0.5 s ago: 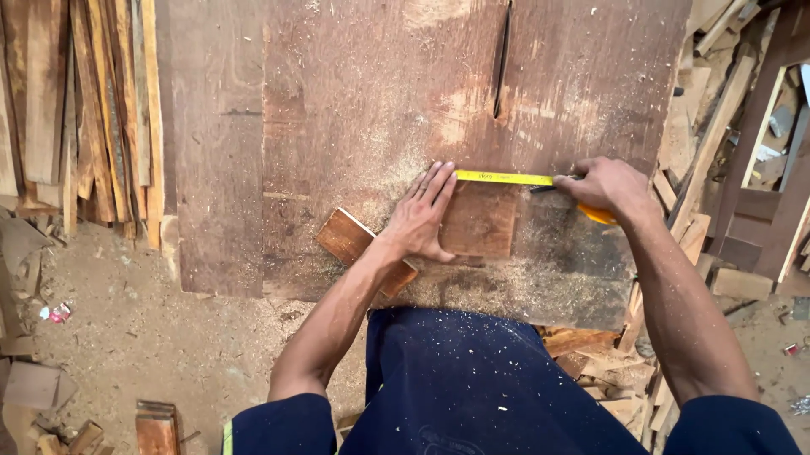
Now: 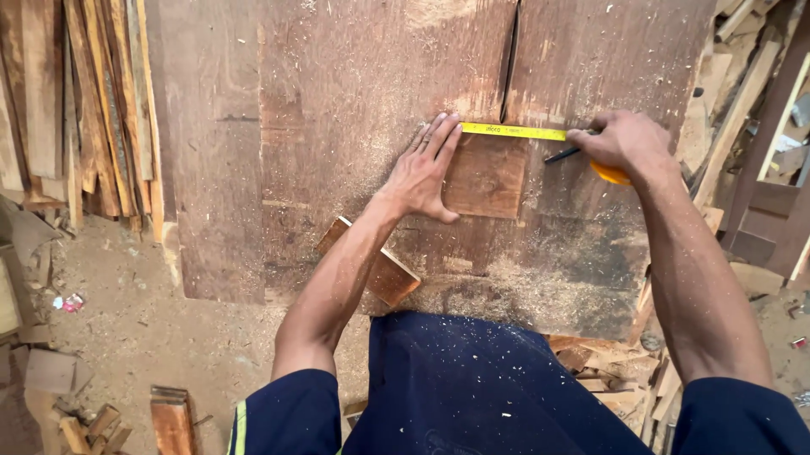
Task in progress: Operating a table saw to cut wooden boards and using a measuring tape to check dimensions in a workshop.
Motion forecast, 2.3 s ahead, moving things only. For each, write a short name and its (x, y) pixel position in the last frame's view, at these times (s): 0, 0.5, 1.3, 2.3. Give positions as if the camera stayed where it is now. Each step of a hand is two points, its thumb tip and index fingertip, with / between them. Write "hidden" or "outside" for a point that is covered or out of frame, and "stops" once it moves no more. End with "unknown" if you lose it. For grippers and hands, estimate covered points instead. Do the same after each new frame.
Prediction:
square brown wooden board: (485, 176) (484, 160) (480, 147) (481, 152)
yellow-orange tape measure with black strap: (609, 166) (611, 153) (594, 244) (630, 313)
left hand: (462, 221)/(453, 122) (459, 209)/(453, 107) (466, 194)/(431, 99) (457, 196)/(439, 126)
right hand: (570, 136)/(586, 136) (572, 124)/(590, 119) (548, 214)/(587, 209) (517, 201)/(518, 174)

